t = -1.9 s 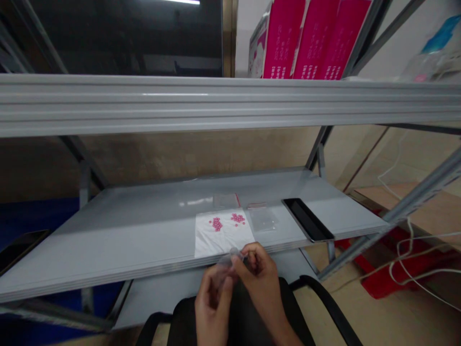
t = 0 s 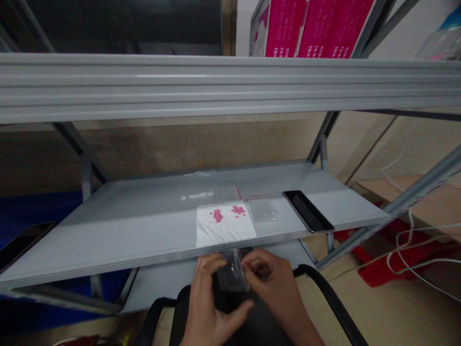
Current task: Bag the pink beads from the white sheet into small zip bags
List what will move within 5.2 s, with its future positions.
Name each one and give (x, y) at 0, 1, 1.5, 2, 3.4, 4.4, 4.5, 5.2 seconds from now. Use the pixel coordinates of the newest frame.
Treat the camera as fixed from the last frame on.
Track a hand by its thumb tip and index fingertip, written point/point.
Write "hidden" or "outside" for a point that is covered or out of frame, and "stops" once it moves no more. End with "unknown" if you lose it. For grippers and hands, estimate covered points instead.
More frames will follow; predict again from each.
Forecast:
small clear zip bag: (233, 272) (229, 263) stops
left hand: (244, 290)/(229, 269) (235, 269)/(222, 248) stops
right hand: (245, 267)/(242, 272) (247, 212)/(247, 213) (232, 239)/(229, 240) (240, 212)/(239, 214) (242, 218)/(240, 218) (242, 209)/(241, 211) (242, 209)/(241, 211) (233, 252)/(228, 251)

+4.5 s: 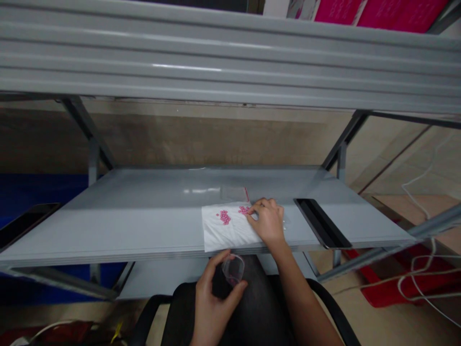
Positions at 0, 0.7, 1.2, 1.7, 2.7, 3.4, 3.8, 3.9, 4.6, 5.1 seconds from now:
small clear zip bag: (233, 270) (232, 271) (233, 270) (236, 281) (230, 291) (221, 283) (191, 257) (190, 243) (185, 225) (182, 224)
left hand: (238, 278)/(230, 254) (237, 277)/(230, 254) (240, 284)/(229, 254) (225, 277)/(224, 271) (225, 280)/(226, 292) (216, 273)/(216, 280) (182, 243)/(181, 252) (176, 233)/(176, 240) (180, 212)/(176, 201) (270, 222)/(271, 211)
right hand: (250, 213)/(249, 215) (239, 261)/(235, 260) (243, 268)/(244, 272) (244, 274)/(246, 274) (236, 284)/(234, 288) (227, 272)/(223, 276) (201, 237)/(201, 240) (197, 227)/(196, 231) (265, 208)/(263, 200) (281, 208)/(276, 208)

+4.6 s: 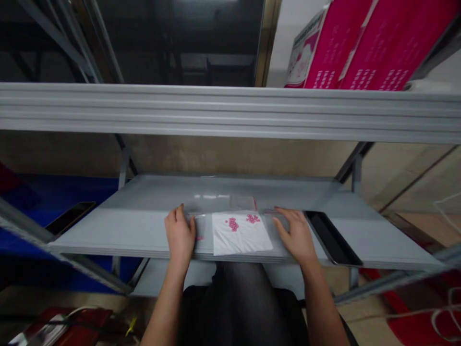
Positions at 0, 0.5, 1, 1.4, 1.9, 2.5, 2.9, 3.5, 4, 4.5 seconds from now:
small clear zip bag: (272, 225) (280, 226) (265, 235) (238, 260) (246, 277) (238, 283) (237, 281) (229, 263) stops
left hand: (194, 216)/(191, 206) (277, 232)/(278, 222) (258, 237)/(255, 233) (233, 252)/(224, 241) (247, 287)/(236, 305) (227, 290)/(225, 311) (240, 296)/(237, 259) (232, 264)/(223, 246) stops
right hand: (272, 218)/(271, 210) (289, 220)/(284, 219) (275, 239)/(272, 220) (252, 261)/(256, 267) (233, 308)/(249, 303) (248, 282)/(255, 298) (247, 281)/(253, 289) (240, 228)/(239, 232) (236, 229)/(235, 230) (236, 227)/(231, 230)

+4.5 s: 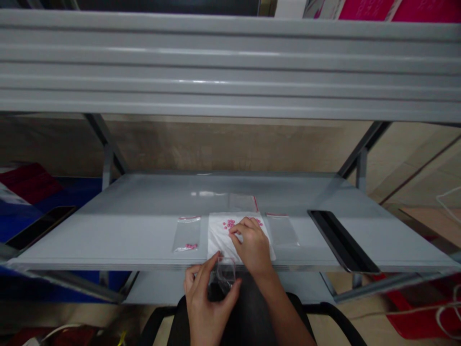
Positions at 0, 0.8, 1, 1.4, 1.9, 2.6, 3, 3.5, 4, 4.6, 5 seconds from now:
small clear zip bag: (226, 274) (226, 275) (225, 274) (226, 274) (225, 274) (226, 275) (225, 274) (223, 276) (233, 311) (229, 325) (230, 326)
left hand: (232, 276)/(219, 255) (231, 274)/(222, 256) (230, 274)/(222, 257) (231, 275)/(222, 257) (231, 275)/(222, 257) (231, 275)/(222, 257) (231, 274)/(221, 256) (230, 275)/(221, 256) (220, 283)/(221, 281) (217, 295)/(218, 312) (223, 299)/(226, 314)
right hand: (235, 231)/(230, 236) (234, 244)/(230, 245) (236, 232)/(238, 236) (230, 241)/(231, 243) (239, 232)/(238, 231) (235, 249)/(231, 248) (236, 230)/(234, 232) (231, 277)/(226, 274) (243, 278)/(243, 286) (237, 308)/(227, 294) (235, 298)/(230, 306)

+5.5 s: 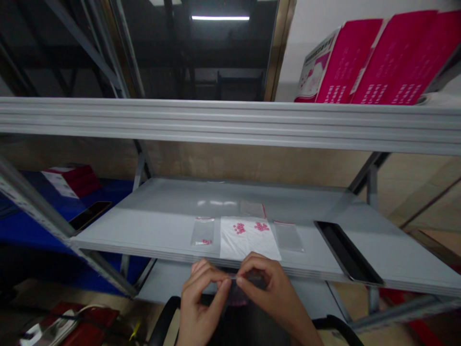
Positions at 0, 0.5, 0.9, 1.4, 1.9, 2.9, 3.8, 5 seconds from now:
small clear zip bag: (235, 290) (235, 291) (228, 284) (206, 229) stops
small clear zip bag: hidden hidden (289, 237) (289, 237) (288, 238) (260, 291) (262, 300) (257, 297)
left hand: (228, 276)/(230, 290) (230, 279)/(232, 282) (217, 269)/(219, 279) (201, 212)/(201, 215) (225, 228)/(227, 222) (255, 269)/(251, 264) (264, 297)/(256, 321) (261, 318)/(256, 274)
right hand: (241, 280)/(239, 285) (239, 281)/(238, 287) (232, 269)/(229, 278) (221, 210)/(215, 219) (289, 236)/(286, 232) (260, 257)/(259, 261) (255, 309)/(257, 314) (265, 292)/(268, 296)

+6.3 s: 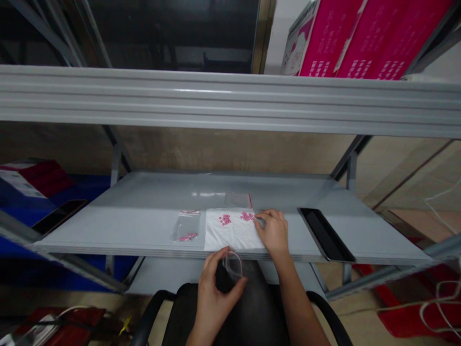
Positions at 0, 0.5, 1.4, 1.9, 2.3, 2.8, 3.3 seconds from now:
right hand: (259, 219)/(254, 217) (240, 242)/(237, 243) (255, 217)/(253, 219) (238, 248)/(236, 249) (255, 219)/(252, 221) (247, 222)/(245, 223) (249, 227)/(247, 230)

